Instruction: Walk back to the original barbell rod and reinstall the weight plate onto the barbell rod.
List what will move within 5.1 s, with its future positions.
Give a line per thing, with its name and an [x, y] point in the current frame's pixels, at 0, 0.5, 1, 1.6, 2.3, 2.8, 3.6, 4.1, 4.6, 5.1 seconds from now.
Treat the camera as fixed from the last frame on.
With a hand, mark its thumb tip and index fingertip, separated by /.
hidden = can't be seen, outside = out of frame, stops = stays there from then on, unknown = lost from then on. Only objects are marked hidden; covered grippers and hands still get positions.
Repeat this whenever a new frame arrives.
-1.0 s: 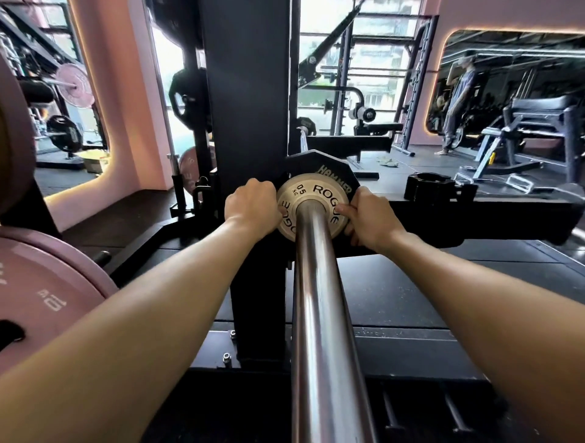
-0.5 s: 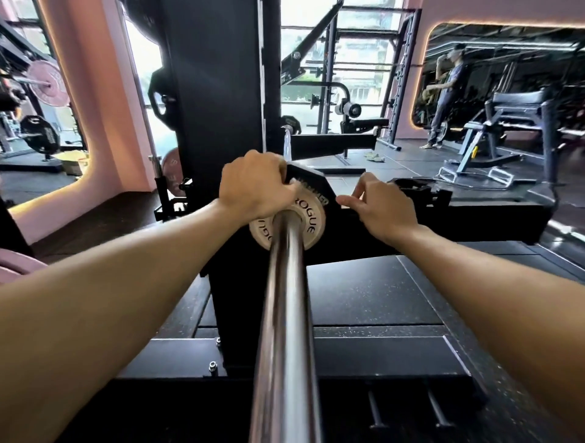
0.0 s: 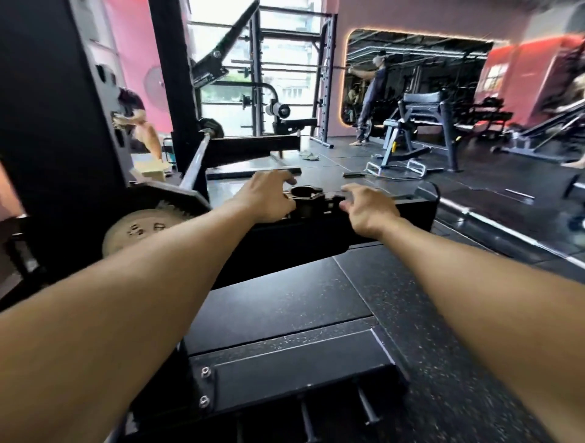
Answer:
black barbell collar clamp: [307, 201] [316, 203] [285, 205] hidden hidden hidden [127, 354] [161, 263] [162, 258] [162, 250]
left hand: [298, 202]/[298, 182] [308, 228]/[305, 219] [268, 237]/[266, 221] unknown
right hand: [341, 201]/[341, 191] [349, 215]/[345, 222] [323, 215]/[320, 215] unknown

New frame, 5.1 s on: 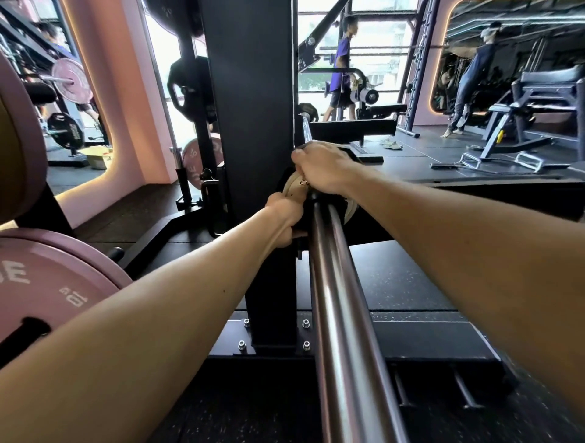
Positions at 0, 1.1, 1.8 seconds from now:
right hand: [298, 154]/[300, 176] [348, 209]/[350, 206] [359, 196]/[352, 192]

